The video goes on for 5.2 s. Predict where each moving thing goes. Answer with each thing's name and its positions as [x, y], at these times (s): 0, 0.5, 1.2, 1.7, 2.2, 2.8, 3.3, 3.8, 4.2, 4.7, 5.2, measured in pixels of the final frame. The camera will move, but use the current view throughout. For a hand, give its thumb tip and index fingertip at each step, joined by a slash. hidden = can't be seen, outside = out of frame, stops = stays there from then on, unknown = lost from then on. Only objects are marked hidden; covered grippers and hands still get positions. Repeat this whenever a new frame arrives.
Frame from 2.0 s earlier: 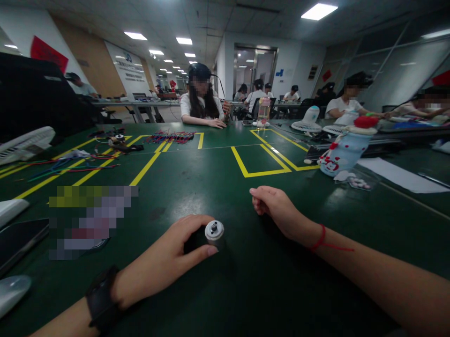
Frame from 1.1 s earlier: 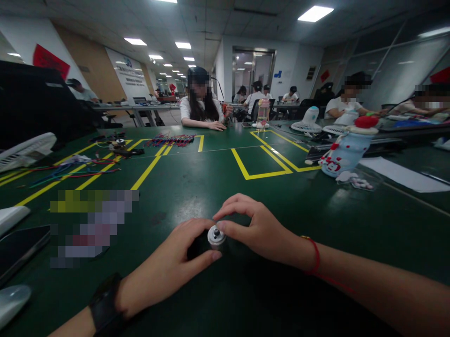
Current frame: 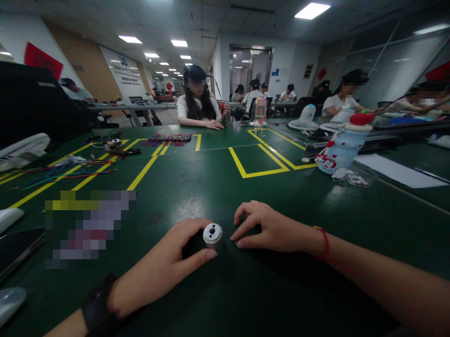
small metal gear: [236, 243] [237, 243] [237, 243] [236, 243] [217, 221] [213, 229] [213, 229] [213, 229] [213, 228] [230, 225] [236, 241]
right hand: [240, 248]/[233, 244] [250, 191]/[249, 198] [248, 193]/[248, 198] [240, 248]/[236, 241] [223, 224]/[218, 219] [238, 204]/[234, 213] [240, 200]/[239, 212] [236, 209]/[234, 219] [221, 231]/[210, 225] [233, 228]/[231, 225] [240, 244]/[235, 238]

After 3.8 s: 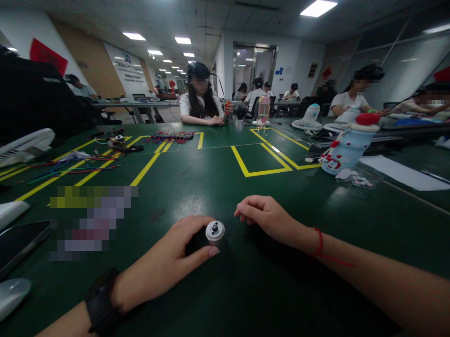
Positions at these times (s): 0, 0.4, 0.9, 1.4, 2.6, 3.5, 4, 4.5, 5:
small metal gear: [215, 227] [215, 226] [232, 224] [237, 239] [239, 240] [215, 225] stops
right hand: [238, 208]/[236, 218] [223, 229]/[213, 223] [236, 226]/[233, 223] [242, 243]/[236, 236] [247, 197]/[247, 202] [220, 230]/[216, 226] [221, 229]/[213, 226] [248, 191]/[246, 201] [251, 187]/[247, 197]

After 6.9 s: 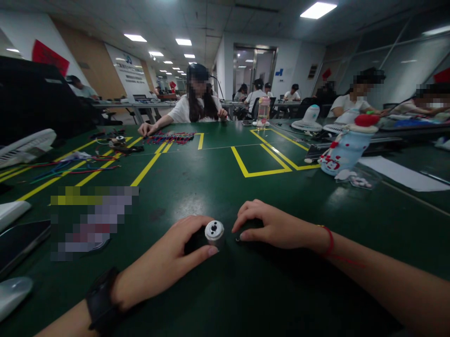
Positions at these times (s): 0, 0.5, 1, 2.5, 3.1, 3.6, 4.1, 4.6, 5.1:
small metal gear: [238, 239] [215, 226] [215, 226] [215, 226] [215, 226] [215, 226] [215, 226] [212, 225] [232, 232]
right hand: [242, 239]/[236, 233] [255, 183]/[252, 191] [244, 212]/[240, 211] [235, 207]/[235, 216] [252, 186]/[251, 198] [250, 188]/[249, 200] [252, 186]/[250, 198] [216, 228]/[209, 226] [238, 236]/[233, 235]

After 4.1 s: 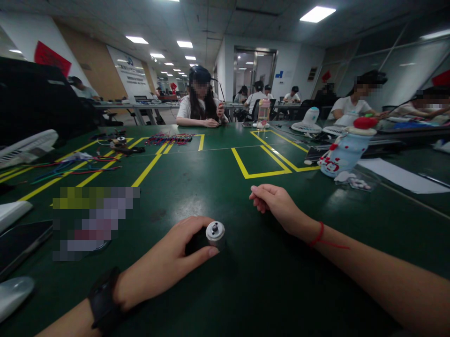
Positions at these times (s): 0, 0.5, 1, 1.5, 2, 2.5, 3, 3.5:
small metal gear: [215, 227] [213, 226] [232, 233] [237, 241] [237, 241] [237, 241] [237, 241] [220, 220]
right hand: [253, 187]/[250, 199] [217, 229]/[210, 227] [238, 237]/[234, 236] [242, 241]/[232, 236] [258, 186]/[253, 191] [252, 193]/[249, 197] [242, 249]/[237, 238] [226, 225]/[220, 220]

